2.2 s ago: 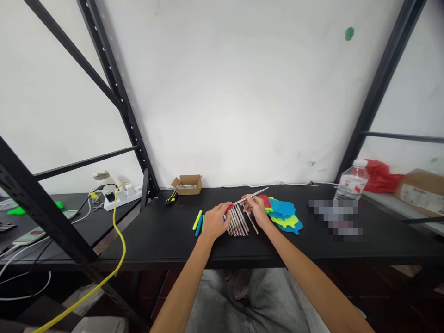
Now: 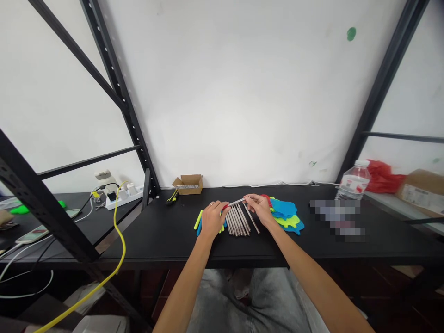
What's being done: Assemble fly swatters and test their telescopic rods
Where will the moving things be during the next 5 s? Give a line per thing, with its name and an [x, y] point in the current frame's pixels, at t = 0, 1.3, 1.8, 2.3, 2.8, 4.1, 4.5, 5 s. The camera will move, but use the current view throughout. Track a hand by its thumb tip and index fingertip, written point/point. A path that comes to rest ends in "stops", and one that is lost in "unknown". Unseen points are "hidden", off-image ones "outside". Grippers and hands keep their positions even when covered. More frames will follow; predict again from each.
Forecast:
red swatter head: [267, 200] [267, 200] [258, 200] [258, 198] [259, 174] [260, 189] stops
right hand: [246, 198]/[243, 198] [254, 192]/[253, 191] [251, 207]/[261, 197] [251, 206]/[261, 189] [253, 179]/[266, 167] [266, 187]/[263, 185] [265, 187]/[264, 184] [263, 188]/[267, 183]

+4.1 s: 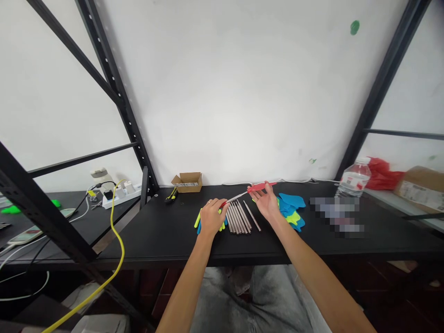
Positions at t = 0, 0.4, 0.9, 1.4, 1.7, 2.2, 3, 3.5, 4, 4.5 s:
right hand: [267, 184]/[264, 182] [266, 184]/[265, 181] [264, 185]/[268, 181] [263, 187]/[267, 180] [263, 187]/[267, 180] [261, 191]/[262, 180] [255, 189]/[253, 188] [253, 191]/[249, 189] stops

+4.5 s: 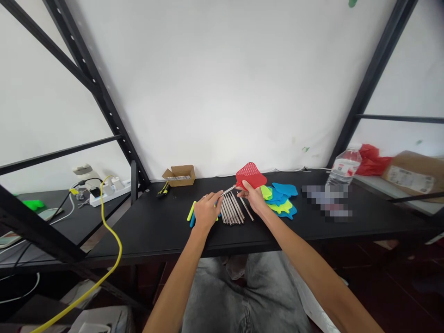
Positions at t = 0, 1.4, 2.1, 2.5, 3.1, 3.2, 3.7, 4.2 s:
red handle grip: hidden [220, 195] [224, 196] [224, 195] [224, 195] [224, 195] [216, 197] [172, 214]
metal telescopic rod: [229, 190] [236, 187] [238, 184] [238, 184] [238, 184] [238, 184] [229, 183] [181, 197]
red swatter head: [250, 177] [262, 174] [259, 168] [257, 167] [257, 169] [258, 169] [247, 166] [191, 180]
left hand: [222, 198]/[223, 192] [219, 198]/[220, 194] [222, 199]/[223, 197] [221, 199]/[222, 199] [221, 199]/[221, 200] [222, 199]/[222, 197] [218, 196]/[217, 195] [174, 214]/[172, 215]
right hand: [243, 181]/[240, 182] [246, 181]/[241, 182] [251, 177]/[241, 178] [261, 174]/[243, 175] [264, 175]/[243, 176] [264, 175]/[244, 175] [265, 175]/[242, 176] [237, 190]/[233, 193]

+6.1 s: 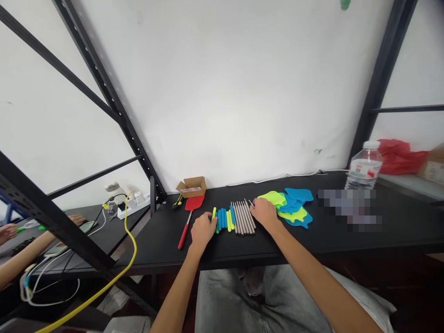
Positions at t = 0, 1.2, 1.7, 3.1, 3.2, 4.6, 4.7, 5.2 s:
neon yellow handle grip: [214, 214] [217, 203] [219, 202] stops
metal telescopic rod: hidden hidden [249, 198] [240, 200] stops
left hand: [215, 218]/[211, 216] [213, 207]/[217, 203] [214, 207]/[219, 200] [216, 208]/[222, 203] [216, 208]/[222, 203] [211, 202]/[216, 209] stops

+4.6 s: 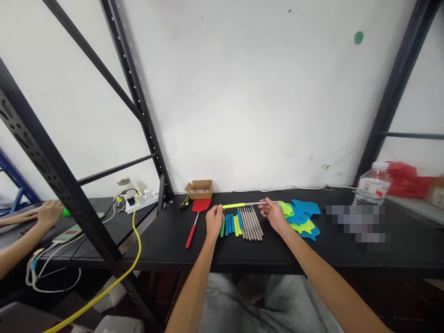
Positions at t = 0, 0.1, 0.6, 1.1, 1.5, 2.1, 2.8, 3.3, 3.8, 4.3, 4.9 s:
metal telescopic rod: [256, 203] [256, 203] [255, 204] [256, 205] [257, 204] [257, 205] [257, 207] [243, 197] stops
neon yellow swatter head: [284, 209] [284, 209] [284, 209] [284, 209] [284, 209] [284, 209] [284, 209] [282, 208] [278, 207] [276, 200] [284, 197]
left hand: [221, 205]/[225, 212] [222, 205]/[225, 213] [222, 206]/[225, 214] [224, 206]/[224, 216] [225, 207]/[228, 213] [228, 209]/[229, 206] [230, 211]/[232, 209] [225, 207]/[226, 208] stops
right hand: [265, 197]/[262, 201] [265, 197]/[261, 202] [264, 198]/[261, 202] [264, 198]/[260, 202] [262, 199]/[258, 203] [257, 203]/[253, 210] [256, 205]/[251, 213] [266, 206]/[265, 200] [271, 211]/[269, 207] [278, 201]/[275, 197] [294, 195]/[292, 194]

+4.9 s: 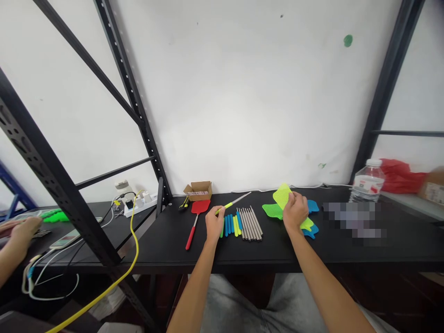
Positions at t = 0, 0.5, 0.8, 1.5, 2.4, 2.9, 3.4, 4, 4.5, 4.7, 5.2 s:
neon yellow swatter head: [282, 196] [270, 192] [275, 191] [269, 195] [268, 196] [268, 196] [267, 196] stops
left hand: [223, 208]/[225, 209] [223, 208]/[225, 209] [223, 208]/[225, 209] [223, 208]/[225, 211] [223, 209]/[225, 211] [222, 209]/[224, 212] [221, 210]/[224, 213] [220, 210]/[222, 215] stops
right hand: [292, 194]/[290, 193] [269, 196]/[271, 194] [268, 196]/[269, 194] [263, 200]/[263, 199] [262, 200]/[263, 197] [261, 201]/[261, 198] [261, 201]/[261, 197] [260, 202]/[260, 199] [259, 203]/[259, 201] stops

